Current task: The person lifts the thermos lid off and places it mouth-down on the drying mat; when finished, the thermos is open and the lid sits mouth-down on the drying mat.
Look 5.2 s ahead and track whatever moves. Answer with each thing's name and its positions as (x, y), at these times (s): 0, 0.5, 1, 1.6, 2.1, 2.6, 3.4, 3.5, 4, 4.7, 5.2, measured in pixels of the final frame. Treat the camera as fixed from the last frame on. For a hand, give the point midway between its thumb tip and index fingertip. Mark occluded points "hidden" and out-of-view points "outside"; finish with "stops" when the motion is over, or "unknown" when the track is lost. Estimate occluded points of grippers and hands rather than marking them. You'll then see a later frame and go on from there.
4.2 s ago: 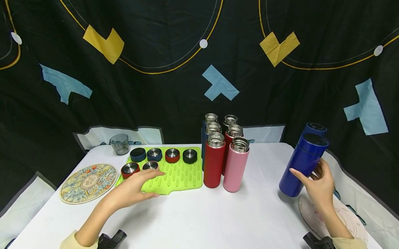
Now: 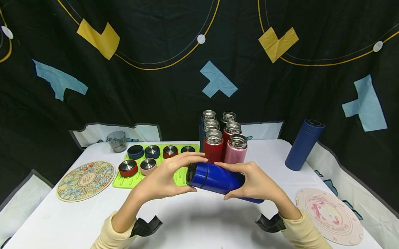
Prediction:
glossy blue thermos body: (228, 182) (225, 180) (225, 177) (227, 180) (225, 177) (226, 179) (226, 177) (226, 176) (231, 183) (228, 175) (237, 170)
glossy blue thermos lid: (197, 175) (195, 174) (195, 168) (197, 176) (194, 169) (195, 174) (196, 169) (197, 170) (199, 176) (193, 167) (181, 163)
left hand: (196, 176) (194, 174) (194, 168) (196, 177) (193, 169) (194, 175) (193, 167) (193, 168) (196, 177) (191, 166) (179, 162)
right hand: (215, 180) (214, 180) (214, 179) (215, 180) (214, 178) (214, 180) (215, 178) (215, 179) (217, 180) (219, 177) (229, 167)

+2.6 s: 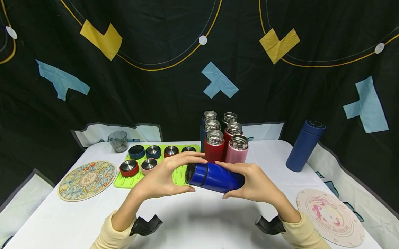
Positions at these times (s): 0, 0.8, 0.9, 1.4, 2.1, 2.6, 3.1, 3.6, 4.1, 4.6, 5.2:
glossy blue thermos body: (227, 180) (228, 177) (227, 177) (232, 183) (229, 176) (238, 170) (256, 162) (269, 152) (269, 143) (261, 136) (252, 134)
glossy blue thermos lid: (196, 174) (198, 169) (198, 170) (200, 176) (194, 167) (182, 163) (171, 163) (168, 164) (169, 164) (170, 166) (171, 167)
left hand: (196, 175) (194, 167) (195, 168) (197, 177) (192, 166) (180, 162) (170, 163) (168, 163) (169, 163) stops
right hand: (215, 180) (216, 179) (216, 179) (218, 180) (220, 178) (230, 167) (250, 158) (264, 146) (265, 136) (258, 131) (247, 133)

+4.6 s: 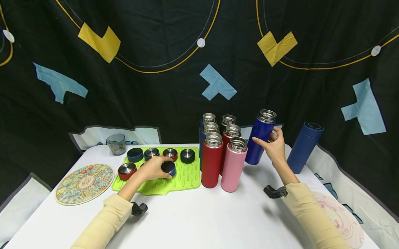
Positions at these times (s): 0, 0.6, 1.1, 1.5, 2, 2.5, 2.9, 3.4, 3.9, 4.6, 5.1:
glossy blue thermos body: (259, 138) (250, 136) (247, 136) stops
matte navy thermos body: (302, 151) (302, 151) (302, 151) (302, 151) (302, 151) (302, 151) (302, 151) (300, 152) (299, 152) (290, 157) (275, 168)
matte navy thermos lid: (313, 129) (313, 129) (313, 129) (313, 129) (313, 129) (313, 129) (313, 129) (313, 129) (313, 130) (302, 131) (284, 139)
left hand: (168, 168) (169, 168) (169, 165) (163, 173) (151, 189) (148, 193) (148, 193) (148, 194) (147, 194) (156, 185) (168, 171)
right hand: (257, 133) (246, 135) (243, 134) (244, 138) (256, 144) (280, 148) (304, 145) (303, 142) (300, 142) (289, 146) (274, 156)

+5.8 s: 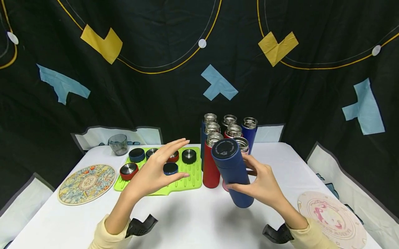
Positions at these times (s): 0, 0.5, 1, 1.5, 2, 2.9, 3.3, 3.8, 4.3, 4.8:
matte navy thermos body: (236, 179) (222, 176) (221, 183) (223, 180) (229, 178) (233, 177) (231, 181) (235, 177) stops
matte navy thermos lid: (226, 153) (202, 165) (195, 178) (193, 177) (193, 173) (196, 173) stops
left hand: (184, 160) (192, 171) (195, 181) (193, 180) (194, 173) (196, 173) (197, 179) (196, 171) (198, 177) (197, 174)
right hand: (226, 170) (211, 175) (208, 182) (209, 181) (209, 179) (212, 180) stops

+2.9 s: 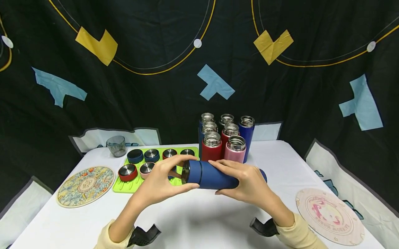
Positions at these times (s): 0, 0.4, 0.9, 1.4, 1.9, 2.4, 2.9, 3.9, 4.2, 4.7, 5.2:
matte navy thermos body: (228, 176) (226, 180) (230, 176) (228, 178) (230, 176) (230, 177) (230, 176) (232, 172) (232, 170) (248, 158) (270, 149)
matte navy thermos lid: (191, 173) (194, 177) (193, 173) (194, 175) (194, 174) (195, 174) (194, 174) (192, 171) (188, 166) (180, 163) (182, 163)
left hand: (192, 173) (194, 179) (193, 171) (195, 177) (194, 174) (194, 175) (194, 174) (190, 167) (185, 164) (178, 161) (182, 162)
right hand: (209, 179) (211, 180) (210, 178) (212, 180) (212, 178) (212, 179) (212, 178) (211, 176) (216, 172) (241, 154) (264, 143)

